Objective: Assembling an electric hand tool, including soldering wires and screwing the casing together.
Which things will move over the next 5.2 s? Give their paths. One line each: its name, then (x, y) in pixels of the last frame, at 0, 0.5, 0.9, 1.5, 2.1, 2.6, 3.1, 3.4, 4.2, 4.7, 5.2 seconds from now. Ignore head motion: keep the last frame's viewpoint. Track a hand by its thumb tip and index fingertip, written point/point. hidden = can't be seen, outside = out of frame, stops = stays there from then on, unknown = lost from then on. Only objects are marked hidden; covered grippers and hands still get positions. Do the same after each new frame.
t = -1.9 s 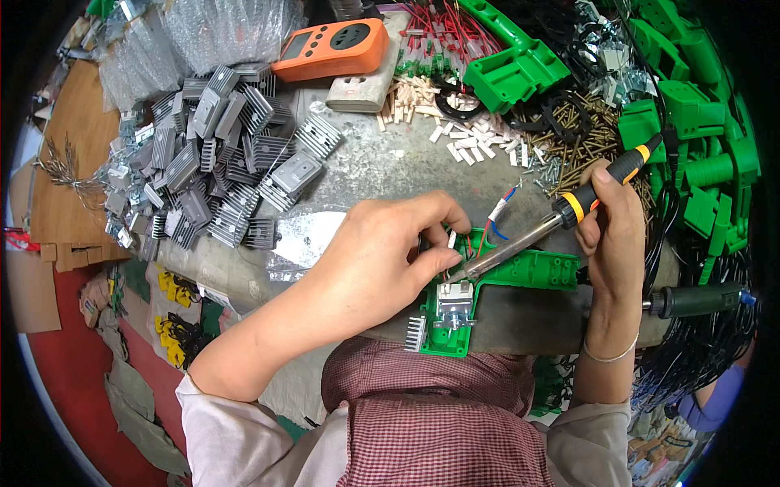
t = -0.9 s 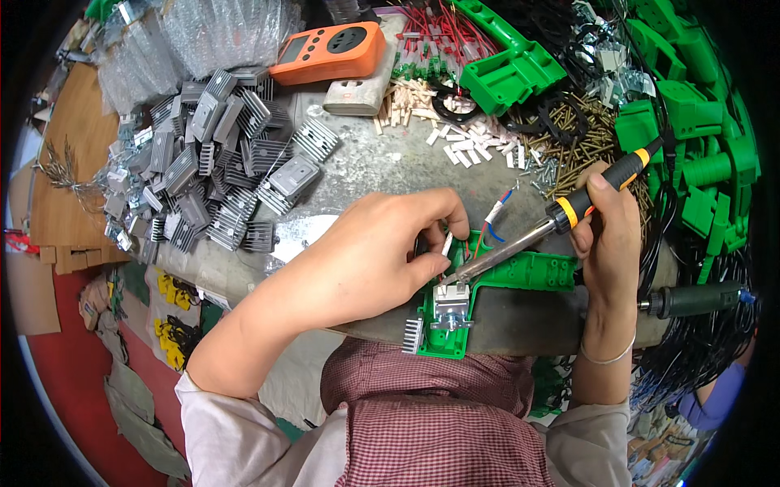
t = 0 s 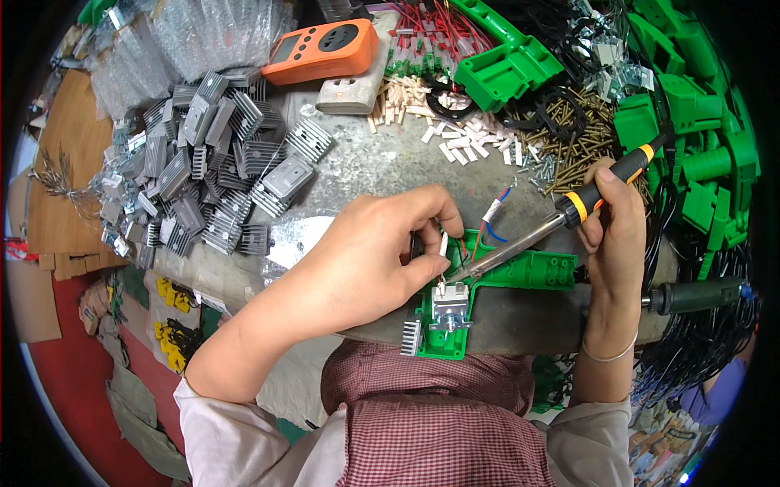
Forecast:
thin solder wire: hidden hidden hidden hidden hidden hidden hidden hidden (308, 266) (415, 290) (304, 233)
left hand: (438, 267)/(447, 234) (437, 265)/(446, 234) (435, 266)/(446, 235) (433, 265)/(447, 233) (434, 268)/(445, 235) (435, 267)/(446, 234) (433, 269)/(447, 237) (437, 270)/(449, 237) (299, 277)/(292, 261) (390, 288)/(395, 284) (421, 278)/(426, 270)
right hand: (600, 165)/(591, 179) (596, 171)/(587, 182) (601, 169)/(590, 181) (613, 169)/(601, 181) (615, 166)/(603, 186) (617, 165)/(602, 183) (615, 171)/(606, 189) (616, 169)/(602, 181) (612, 163)/(600, 183) (607, 173)/(593, 194) (606, 174)/(589, 188)

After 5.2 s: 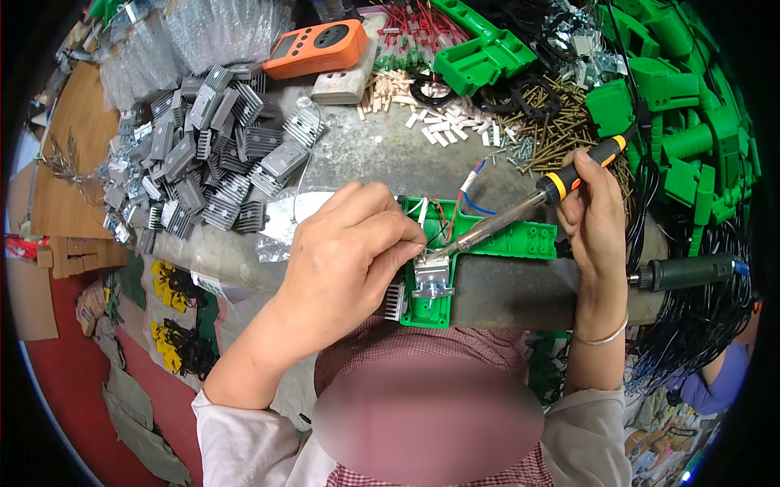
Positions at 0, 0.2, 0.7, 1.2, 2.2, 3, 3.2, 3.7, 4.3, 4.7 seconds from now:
black and yellow soldering iron: (551, 187) (550, 189) (550, 191) (548, 191) (552, 189) (558, 190) (573, 187) (629, 52) outside outside
green tool body with metal heating plate: (440, 235) (440, 235) (440, 235) (440, 235) (440, 235) (440, 235) (440, 235) (448, 235) (454, 241) (455, 234)
thin solder wire: (296, 205) (296, 203) (302, 206) (294, 212) (281, 224) (281, 224) (281, 224) hidden hidden hidden
left hand: (405, 248)/(408, 238) (405, 248)/(411, 241) (414, 255)/(418, 245) (332, 183)/(321, 174) (441, 240)/(449, 209) (436, 242)/(462, 203) (439, 243)/(460, 206) (436, 242)/(454, 213) (444, 243)/(463, 217) (438, 239)/(459, 213)
right hand: (581, 151)/(566, 166) (579, 149)/(565, 164) (582, 151)/(565, 168) (578, 153)/(569, 171) (581, 148)/(571, 170) (590, 149)/(575, 168) (600, 150)/(588, 167) (677, 49)/(652, 46) outside unknown

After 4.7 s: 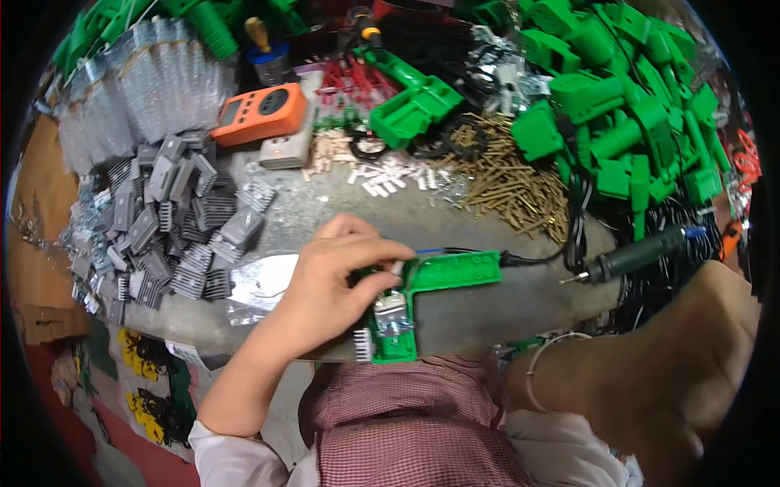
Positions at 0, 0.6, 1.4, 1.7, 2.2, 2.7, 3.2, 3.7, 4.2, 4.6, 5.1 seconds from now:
green tool body with metal heating plate: (406, 275) (400, 277) (399, 274) (399, 274) (399, 274) (399, 274) (399, 274) (399, 274) (399, 274) (399, 274) (382, 281)
left hand: (391, 282)/(406, 256) (382, 277)/(394, 253) (384, 288)/(393, 276) (378, 295)/(395, 285) (385, 309)/(392, 290) (370, 303)/(369, 287) (362, 308)/(370, 294) (359, 302)/(366, 288) (360, 310)/(370, 297) (379, 371)/(375, 315) (387, 366)/(385, 321)

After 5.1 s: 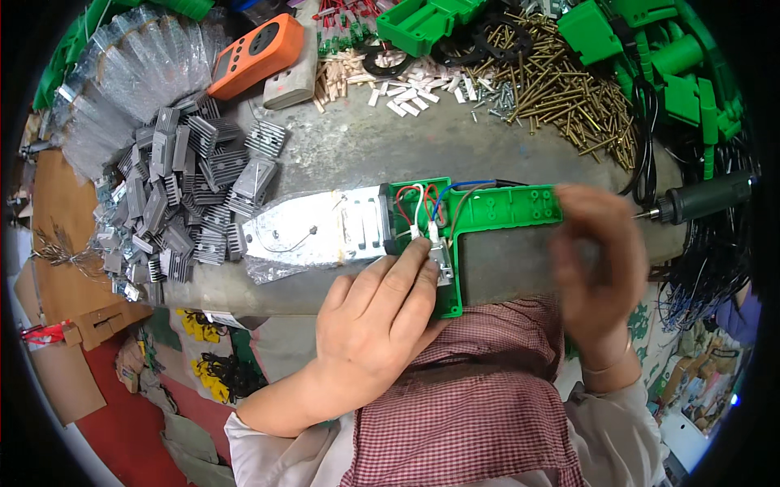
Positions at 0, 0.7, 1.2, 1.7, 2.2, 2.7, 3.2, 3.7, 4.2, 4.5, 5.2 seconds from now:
green tool body with metal heating plate: (427, 217) (426, 213) (420, 214) (426, 213) (429, 213) (415, 217) (424, 213) (414, 213) (410, 211) (405, 216) (398, 211)
black power cord: (628, 189) (580, 214) (554, 210) (522, 203) (604, 204) (576, 205) stops
left hand: (435, 318)/(430, 267) (437, 295)/(447, 244) (414, 294)/(441, 245) (430, 302)/(433, 257) (441, 298)/(435, 271) (443, 296)/(439, 277) (446, 287)/(435, 280) (448, 290)/(437, 280) (443, 290)/(437, 279) (443, 290)/(439, 273) (434, 286)/(433, 273)
right hand: (552, 237)/(554, 203) (573, 230)/(583, 201) (562, 220)/(566, 203) (536, 211)/(530, 176) (478, 221)/(464, 206) (449, 233)/(433, 217) (469, 237)/(452, 215) (444, 232)/(425, 216) (442, 231)/(419, 214) (443, 250)/(416, 220) (431, 234)/(418, 208)

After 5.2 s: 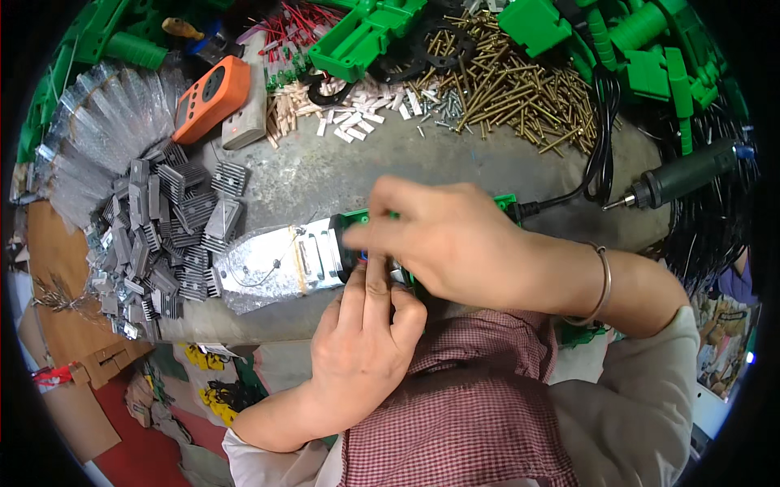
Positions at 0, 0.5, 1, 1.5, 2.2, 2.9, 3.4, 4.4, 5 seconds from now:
green tool body with metal heating plate: (355, 237) (353, 242) (376, 236) (380, 237) (384, 231) (381, 226) (387, 228) (369, 242) (367, 244)
green casing cover half: (366, 30) (366, 30) (366, 30) (366, 30) (466, 99) (525, 181) (659, 148) (430, 236) (404, 259)
black power cord: (530, 209) (530, 209) (530, 209) (526, 215) (485, 226) stops
left hand: (399, 305)/(394, 294) (397, 302)/(393, 299) (395, 307)/(411, 250) (422, 309)/(433, 232) (435, 296)/(437, 227) (423, 294)/(433, 224) (426, 296)/(436, 223) (379, 347)/(355, 302) (377, 334)/(365, 289)
right hand: (386, 258)/(371, 234) (367, 222)/(365, 192) (478, 185)/(463, 163) (541, 218)/(532, 192) (515, 173)/(522, 152) (600, 169)/(570, 132) (574, 165)/(554, 129) (461, 242)/(442, 193) (454, 245)/(424, 190)

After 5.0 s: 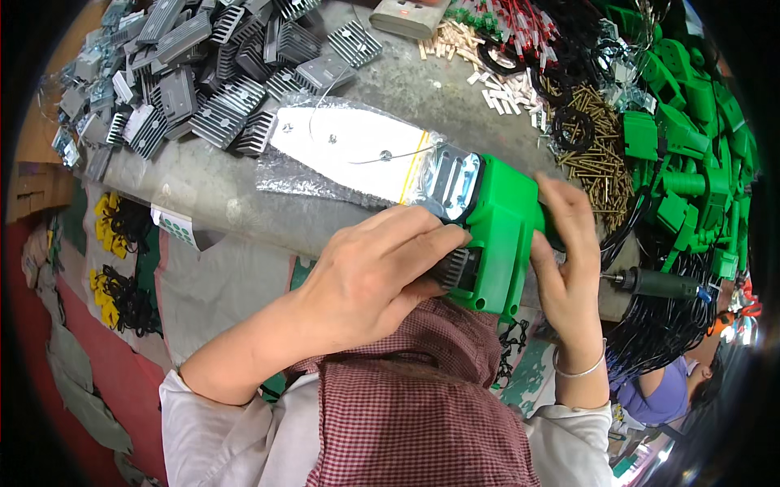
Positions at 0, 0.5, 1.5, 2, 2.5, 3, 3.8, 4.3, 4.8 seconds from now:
green tool body with metal heating plate: (469, 195) (473, 191) (486, 198) (474, 179) (455, 178) (474, 180) (497, 209) (484, 207) (484, 207)
green casing cover half: (505, 225) (503, 228) (500, 211) (482, 198) (466, 198) (489, 198) (507, 226) (499, 218) (499, 218)
black plastic ring: (570, 128) (570, 128) (570, 128) (570, 128) (570, 128) (570, 128) (570, 128) (589, 125) (581, 123)
left hand: (421, 286)/(460, 233) (440, 274)/(469, 231) (457, 290)/(497, 219) (456, 297)/(481, 218) (449, 303)/(477, 228) (424, 282)/(476, 229) (504, 217)/(513, 172) (526, 156)/(536, 146) (496, 146)/(504, 138)
right hand: (533, 237)/(541, 183) (483, 281)/(479, 270) (504, 289)/(497, 279) (478, 292)/(480, 267) (478, 307)/(472, 283) (524, 279)/(529, 248) (534, 183)/(531, 197) (596, 157)/(596, 138) (543, 158)/(540, 142)

